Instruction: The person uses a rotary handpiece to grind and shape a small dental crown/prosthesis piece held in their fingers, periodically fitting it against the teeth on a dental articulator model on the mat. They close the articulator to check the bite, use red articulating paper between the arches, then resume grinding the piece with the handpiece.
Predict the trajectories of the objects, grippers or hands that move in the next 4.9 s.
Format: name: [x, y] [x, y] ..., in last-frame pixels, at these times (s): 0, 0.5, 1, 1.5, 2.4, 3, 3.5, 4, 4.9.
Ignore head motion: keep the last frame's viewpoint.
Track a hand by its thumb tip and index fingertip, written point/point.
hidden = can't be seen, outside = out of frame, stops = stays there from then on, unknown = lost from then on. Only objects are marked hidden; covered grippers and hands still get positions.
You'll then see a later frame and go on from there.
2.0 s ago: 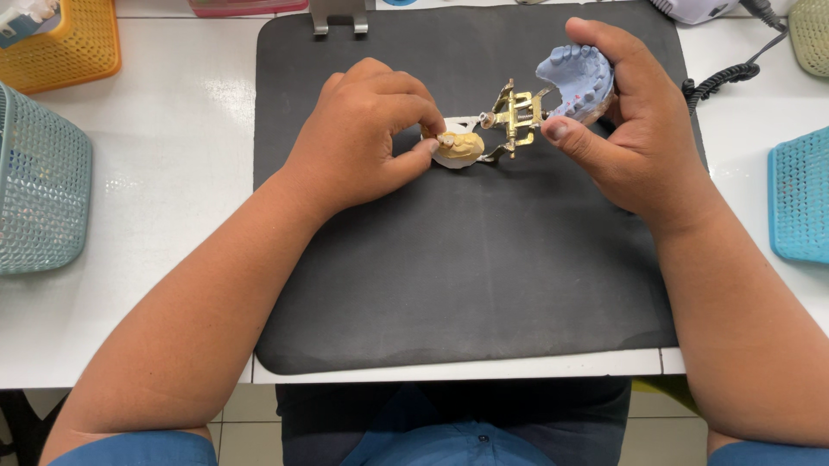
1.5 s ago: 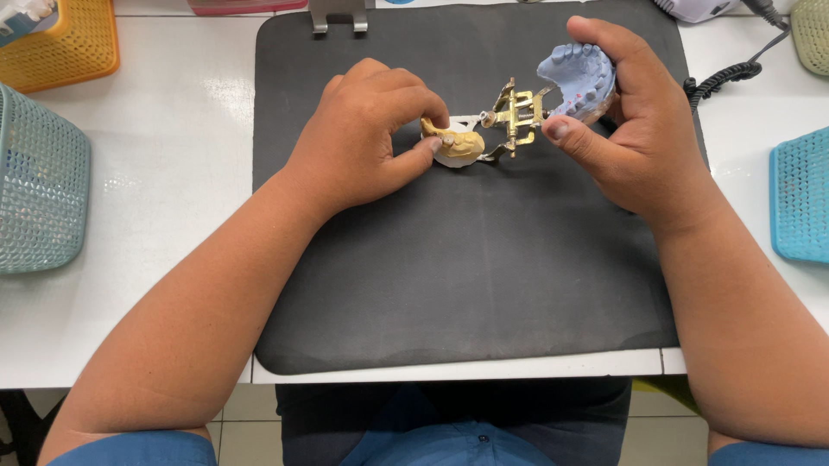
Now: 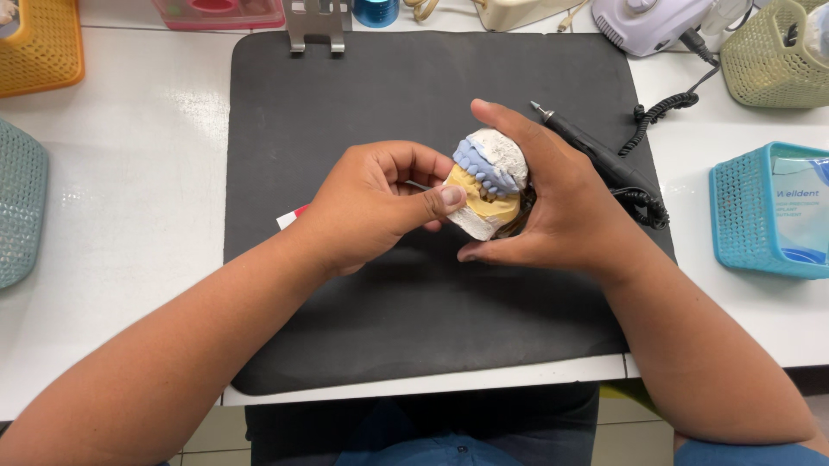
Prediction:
dental articulator with plaster teeth models: [487, 184] [496, 186] [499, 208] [500, 189] [486, 198] [467, 199] [475, 198] stops
left hand: [459, 193]/[460, 180] [474, 266]/[452, 130] [488, 286]/[493, 142] [502, 298]/[469, 115] [514, 318]/[452, 129] [463, 213]/[449, 126] [463, 206]/[453, 127] [463, 212]/[461, 134] [483, 256]/[457, 135]
right hand: [467, 257]/[478, 110] [477, 247]/[490, 106] [482, 294]/[510, 131] [501, 216]/[514, 159] [521, 233]/[505, 179] [510, 231]/[496, 149] [520, 235]/[519, 169] [514, 237]/[513, 173] [504, 237]/[524, 161]

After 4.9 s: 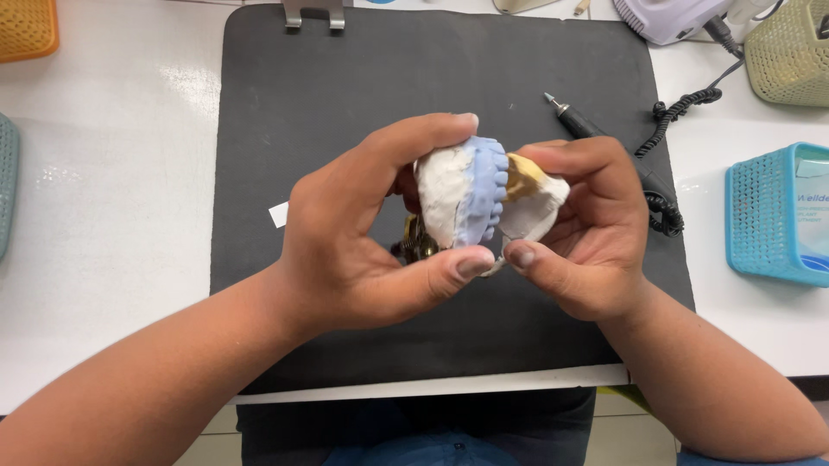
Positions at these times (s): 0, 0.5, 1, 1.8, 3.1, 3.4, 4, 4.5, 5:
dental articulator with plaster teeth models: [486, 201] [518, 280] [522, 278] [505, 245] [491, 225] [526, 236] [509, 243] [479, 231] [472, 186]
left hand: [488, 267]/[465, 130] [480, 351]/[503, 337] [482, 349]/[500, 327] [498, 325]/[483, 205] [467, 285]/[472, 166] [480, 284]/[511, 230] [489, 367]/[502, 216] [452, 284]/[495, 216] [351, 191]/[380, 95]
right hand: [511, 243]/[536, 161] [542, 268]/[600, 210] [545, 262]/[599, 204] [530, 316]/[573, 213] [515, 289]/[545, 187] [497, 262]/[527, 298] [474, 314]/[487, 321] [471, 242]/[511, 193] [480, 244]/[513, 164]

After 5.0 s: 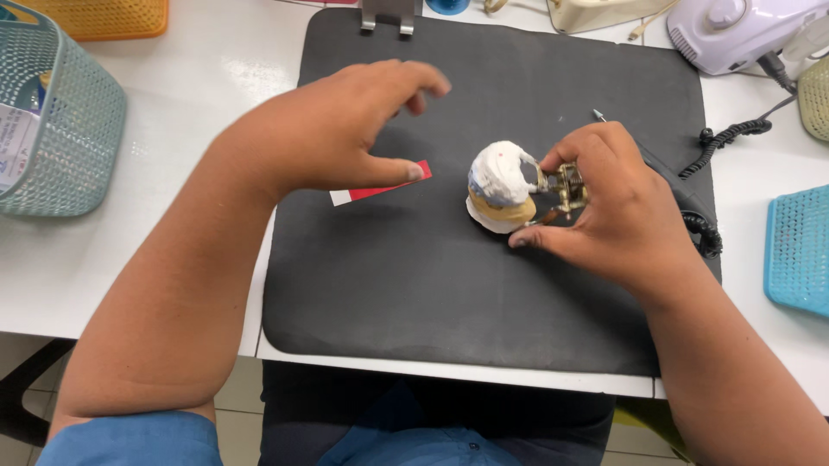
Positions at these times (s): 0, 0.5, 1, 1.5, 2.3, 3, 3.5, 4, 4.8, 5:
dental articulator with plaster teeth models: [516, 188] [517, 199] [508, 197] [532, 151] [527, 157] [503, 161] [502, 161] [507, 158] stops
red articulating paper strip: [381, 186] [380, 179] [380, 181] [387, 189] [473, 186] [440, 182] [434, 185] [436, 179] [445, 174] [449, 172]
left hand: [403, 180]/[442, 95] [350, 214]/[341, 184] [331, 202]/[328, 186] [341, 206]/[329, 183] [447, 192]/[460, 183] [454, 188]/[458, 181] [457, 189]/[460, 185] [463, 180]/[462, 153] [474, 172]/[461, 126] [477, 169]/[464, 125]
right hand: [517, 243]/[557, 170] [516, 239]/[547, 159] [499, 226]/[499, 153] [522, 161]/[554, 95] [506, 180]/[550, 104] [497, 179]/[504, 104] [500, 178]/[500, 107] [502, 177]/[509, 106] [507, 178]/[506, 110] [504, 172]/[519, 99]

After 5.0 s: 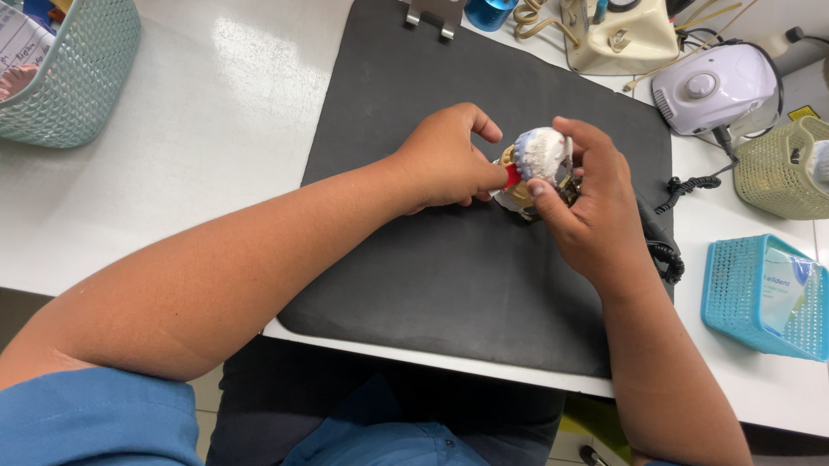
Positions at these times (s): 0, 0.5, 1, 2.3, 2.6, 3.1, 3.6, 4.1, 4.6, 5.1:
dental articulator with plaster teeth models: [539, 171] [532, 170] [532, 169] [537, 167] [534, 167] [532, 168] [539, 170] [549, 182] [566, 191] [560, 188]
red articulating paper strip: [510, 176] [501, 189] [501, 187] [505, 182] [499, 179] [495, 177] [402, 183] [391, 171] stops
left hand: [505, 179]/[493, 137] [506, 177]/[494, 132] [506, 174]/[494, 126] [500, 177]/[495, 132] [493, 175]/[491, 131] [483, 178]/[483, 138] [356, 160]/[369, 149] [493, 205]/[517, 170] [494, 206]/[493, 192] [496, 203]/[496, 191]
right hand: [533, 186]/[560, 125] [531, 188]/[552, 128] [529, 187]/[545, 130] [534, 182]/[554, 125] [533, 181]/[556, 124] [533, 182]/[554, 126] [549, 186]/[581, 127] [574, 201]/[609, 138] [605, 214]/[640, 152] [593, 210]/[627, 152]

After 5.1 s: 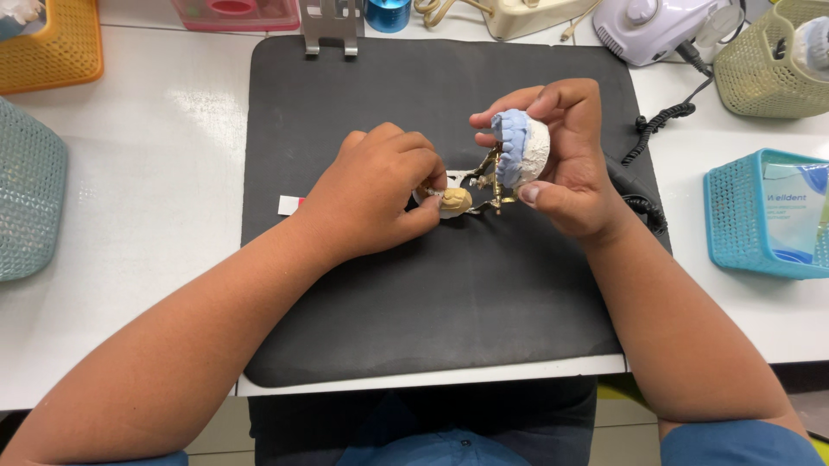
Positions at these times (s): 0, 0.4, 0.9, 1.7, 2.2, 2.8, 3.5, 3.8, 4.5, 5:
dental articulator with plaster teeth models: [495, 171] [476, 171] [448, 187] [463, 141] stops
small dental crown: [437, 193] [409, 133] [416, 151] [476, 205] [463, 208] [476, 234] [478, 246] stops
black rotary handpiece: [627, 189] [627, 189] [627, 189] [592, 156] [593, 108] [521, 213] [522, 220] stops
left hand: [434, 205]/[430, 193] [407, 141]/[400, 130] [418, 161]/[406, 151] [469, 217]/[471, 201] [458, 223]/[454, 206] [472, 251]/[465, 231] [473, 263]/[471, 246] stops
right hand: [530, 186]/[544, 116] [502, 183]/[510, 114] [465, 214]/[434, 137] [583, 191]/[615, 157] [594, 124]/[585, 122] [462, 257]/[529, 213] [455, 266]/[546, 223] [454, 264]/[549, 225] [455, 260]/[546, 226] [455, 259]/[542, 223]

